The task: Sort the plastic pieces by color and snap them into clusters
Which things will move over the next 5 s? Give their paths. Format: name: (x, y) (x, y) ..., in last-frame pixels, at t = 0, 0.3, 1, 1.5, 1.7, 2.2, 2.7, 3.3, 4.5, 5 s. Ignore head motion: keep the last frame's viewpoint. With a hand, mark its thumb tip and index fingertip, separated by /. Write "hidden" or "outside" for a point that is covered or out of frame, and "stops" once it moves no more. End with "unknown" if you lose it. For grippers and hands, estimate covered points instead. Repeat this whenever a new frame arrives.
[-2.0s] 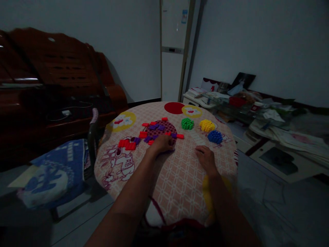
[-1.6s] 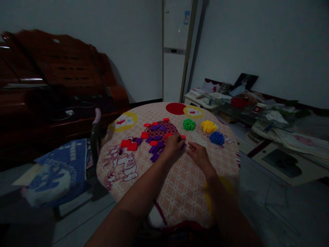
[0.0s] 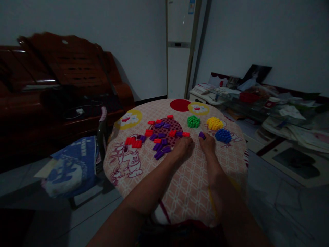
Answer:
purple plastic piece: (160, 136) (161, 135) (178, 134) (187, 135) (208, 131) (204, 135) hidden hidden hidden hidden
purple plastic piece: (167, 126) (167, 126) (167, 126) (167, 126) (167, 126) (167, 126) (167, 126) (167, 126) (167, 124) (196, 134)
left hand: (192, 143)/(192, 145) (162, 142)/(158, 140) (175, 132)/(174, 134) (184, 132)/(183, 137) (181, 131)/(180, 132) (168, 135)/(165, 139) (166, 152)/(167, 149) (192, 136)/(195, 137) (165, 125)/(166, 122) (192, 134)/(196, 132)
right hand: (200, 137)/(200, 134) (200, 138)/(199, 134) (184, 140)/(181, 132) (192, 137)/(191, 136) (208, 134)/(208, 134) (207, 134)/(205, 138) (212, 134)/(209, 137) (210, 133)/(205, 133) stops

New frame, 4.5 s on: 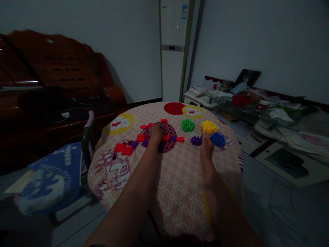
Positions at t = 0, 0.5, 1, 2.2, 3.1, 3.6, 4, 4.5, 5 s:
purple plastic piece: (160, 129) (190, 139) hidden hidden hidden hidden hidden hidden hidden
red plastic piece: hidden hidden (151, 126) (151, 126) (151, 126) (151, 126) (151, 126) (155, 128) (158, 130)
left hand: (159, 130)/(159, 126) (186, 139)/(190, 137) (197, 145)/(198, 144) (158, 133)/(159, 130) (188, 139)/(188, 136) (191, 146)/(189, 142) (166, 128)/(169, 123) (157, 132)/(158, 129) (160, 136)/(157, 128)

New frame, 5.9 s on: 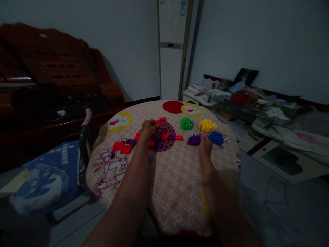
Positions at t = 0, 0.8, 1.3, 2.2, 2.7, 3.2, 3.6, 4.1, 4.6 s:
purple plastic piece: (172, 137) (172, 137) (172, 137) (172, 137) (173, 137) (173, 132) (187, 147) (184, 140) (186, 138)
red plastic piece: (158, 123) (173, 121) (167, 125) hidden hidden hidden hidden hidden hidden
left hand: (159, 125)/(159, 125) (174, 122)/(173, 123) (169, 125)/(166, 120) (189, 132)/(192, 133) (168, 139)/(171, 138) (168, 134)/(171, 132) (183, 146)/(184, 145) (180, 139)/(181, 138) (184, 136)/(185, 135)

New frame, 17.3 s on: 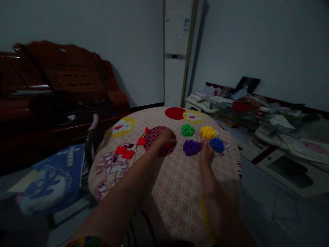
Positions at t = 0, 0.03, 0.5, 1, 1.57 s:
bunch of red plastic pieces: (168, 145) (168, 146) (158, 153) (159, 152) (162, 156)
left hand: (176, 141)/(173, 137) (175, 143)/(173, 139) (159, 132)/(157, 126) (157, 143)/(158, 141) (154, 143)/(157, 137)

